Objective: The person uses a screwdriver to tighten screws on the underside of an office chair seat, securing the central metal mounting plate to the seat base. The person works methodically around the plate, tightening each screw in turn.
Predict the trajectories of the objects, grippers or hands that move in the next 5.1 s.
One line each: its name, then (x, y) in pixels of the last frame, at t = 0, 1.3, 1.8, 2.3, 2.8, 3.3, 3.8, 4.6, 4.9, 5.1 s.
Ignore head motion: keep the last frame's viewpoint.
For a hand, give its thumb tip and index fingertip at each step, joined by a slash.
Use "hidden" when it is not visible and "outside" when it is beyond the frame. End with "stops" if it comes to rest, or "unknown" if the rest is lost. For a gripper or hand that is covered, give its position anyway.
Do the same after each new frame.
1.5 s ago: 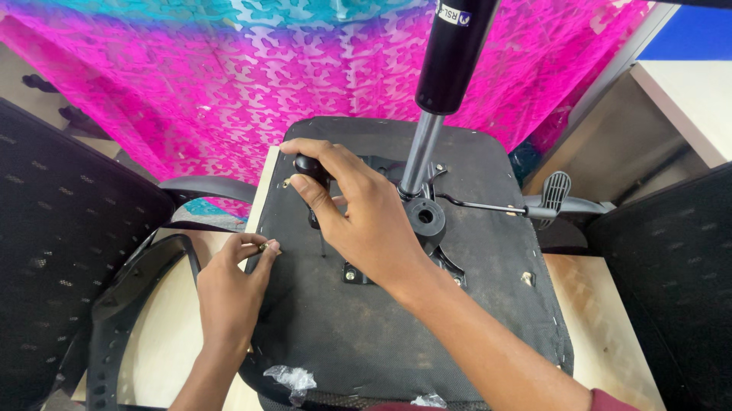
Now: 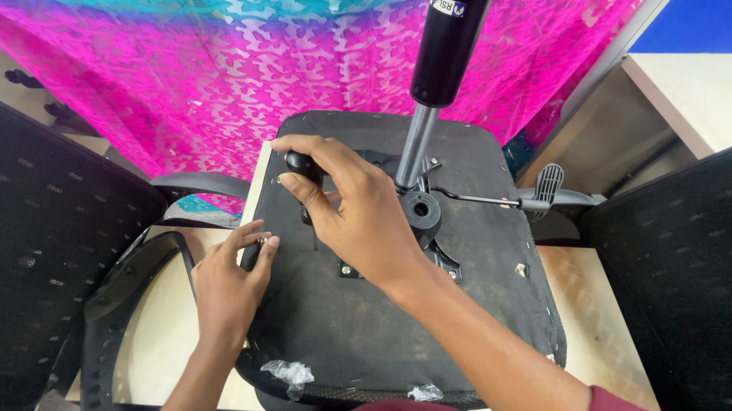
black-handled screwdriver: (309, 203) (250, 191) (231, 188) (220, 185) (213, 192) (234, 193) (217, 193) (217, 197) (214, 196) (227, 193)
left hand: (274, 240)/(261, 225) (266, 245)/(263, 234) (270, 245)/(264, 235) (269, 249)/(257, 242) stops
right hand: (279, 180)/(275, 144) (224, 174)/(217, 130) (182, 162)/(182, 123) (166, 170)/(167, 129) (171, 158)/(161, 109) (182, 186)/(191, 149) (180, 189)/(161, 130) (187, 167)/(178, 118) (185, 173)/(166, 123) (184, 193)/(176, 134)

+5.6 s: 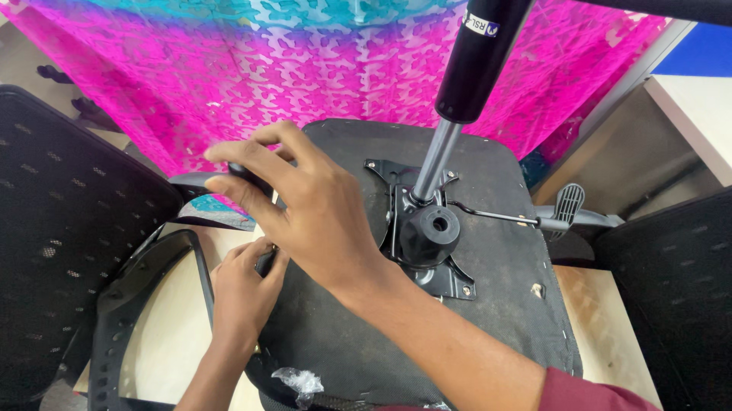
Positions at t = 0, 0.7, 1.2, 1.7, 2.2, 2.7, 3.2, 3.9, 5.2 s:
right hand: (211, 186)/(210, 150) (214, 175)/(203, 136) (212, 189)/(209, 147) (224, 175)/(215, 126) (213, 190)/(202, 140) (206, 194)/(199, 154) (220, 182)/(204, 140) (230, 185)/(212, 140) (232, 185)/(211, 132)

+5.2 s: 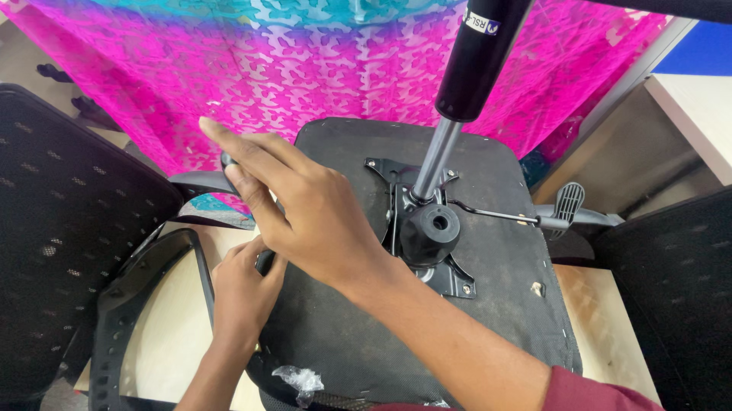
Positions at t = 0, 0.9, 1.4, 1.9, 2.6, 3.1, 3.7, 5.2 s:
right hand: (230, 182)/(209, 129) (219, 176)/(201, 131) (220, 193)/(221, 151) (216, 177)/(205, 132) (222, 182)/(197, 132) (210, 191)/(198, 138) (212, 190)/(207, 148) (214, 166)/(205, 122)

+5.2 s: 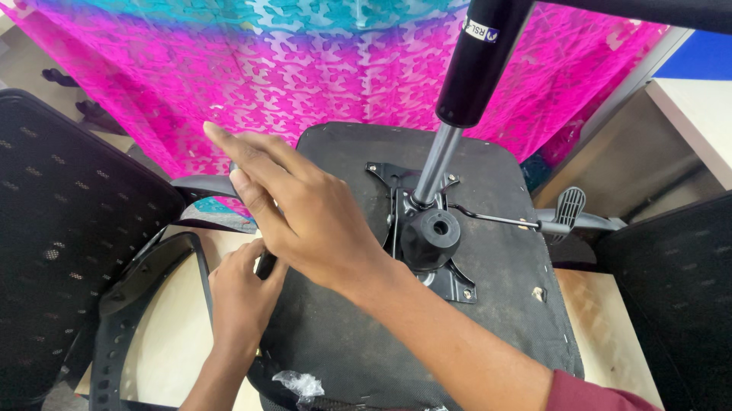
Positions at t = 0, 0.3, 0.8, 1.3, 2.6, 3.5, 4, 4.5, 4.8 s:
left hand: (287, 256)/(275, 246) (283, 260)/(272, 243) (286, 258)/(275, 247) (285, 261)/(273, 247) (286, 260)/(272, 246) (277, 228)/(254, 204) (277, 229)/(248, 211) (272, 223)/(250, 200) (269, 222)/(260, 201)
right hand: (219, 172)/(210, 128) (229, 184)/(213, 134) (219, 204)/(210, 160) (226, 178)/(216, 120) (225, 182)/(212, 141) (221, 198)/(214, 165) (228, 201)/(223, 167) (208, 189)/(199, 149) (205, 178)/(198, 131)

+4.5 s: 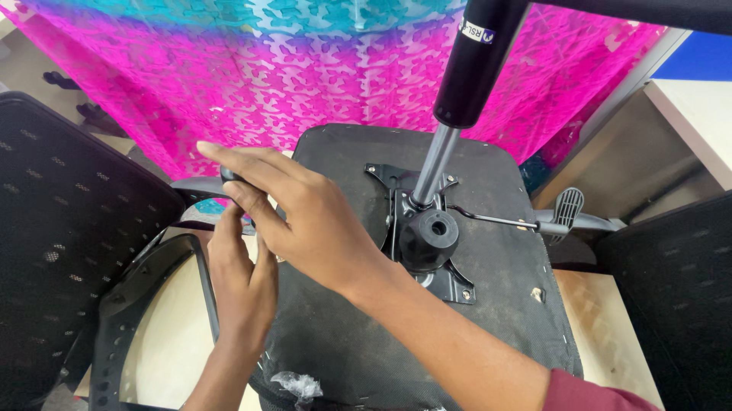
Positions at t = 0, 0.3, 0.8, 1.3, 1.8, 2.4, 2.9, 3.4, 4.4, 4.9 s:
black-handled screwdriver: (250, 212) (249, 208) (263, 211) (261, 210) (260, 218) (257, 210) (263, 215) (270, 210) (267, 213) (263, 211)
left hand: (272, 223)/(251, 200) (270, 221)/(261, 201) (279, 230)/(247, 208) (274, 226)/(254, 204) (281, 234)/(241, 203) (270, 223)/(255, 204) (282, 229)/(247, 204) (278, 225)/(254, 212) (283, 227)/(250, 204) (275, 224)/(262, 212)
right hand: (210, 187)/(201, 148) (207, 176)/(201, 130) (229, 204)/(228, 167) (240, 180)/(222, 143) (231, 204)/(214, 173) (237, 188)/(214, 148) (232, 197)/(222, 169) (249, 197)/(244, 167) (237, 202)/(224, 168) (236, 187)/(218, 160)

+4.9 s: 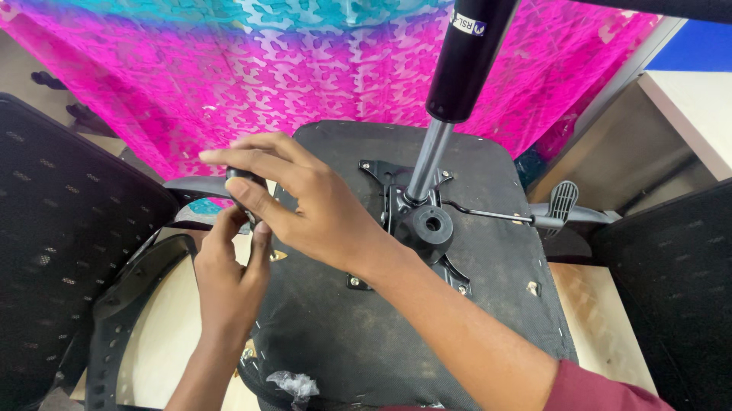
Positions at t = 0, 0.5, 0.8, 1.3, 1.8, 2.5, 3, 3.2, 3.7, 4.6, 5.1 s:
black-handled screwdriver: (253, 210) (250, 213) (248, 210) (257, 209) (246, 210) (244, 204) (268, 202) (313, 135) (357, 159) (371, 156) (367, 158)
small metal screw: hidden hidden hidden hidden hidden (430, 298) (430, 298) (430, 298) (439, 297) (300, 190) (293, 178)
left hand: (266, 224)/(252, 211) (261, 220)/(245, 202) (261, 220)/(248, 203) (268, 224)/(247, 206) (264, 227)/(237, 205) (261, 228)/(253, 203) (283, 219)/(251, 191) (318, 224)/(290, 217) (432, 314)/(434, 296) (300, 192)/(289, 184) (289, 175)/(286, 167)
right hand: (222, 187)/(203, 159) (230, 204)/(211, 169) (216, 198)/(198, 160) (230, 201)/(218, 169) (222, 189)/(205, 153) (201, 189)/(214, 153) (235, 188)/(257, 157) (305, 110)/(329, 92) (366, 127)/(379, 118) (368, 135)/(387, 119) (360, 138)/(383, 124)

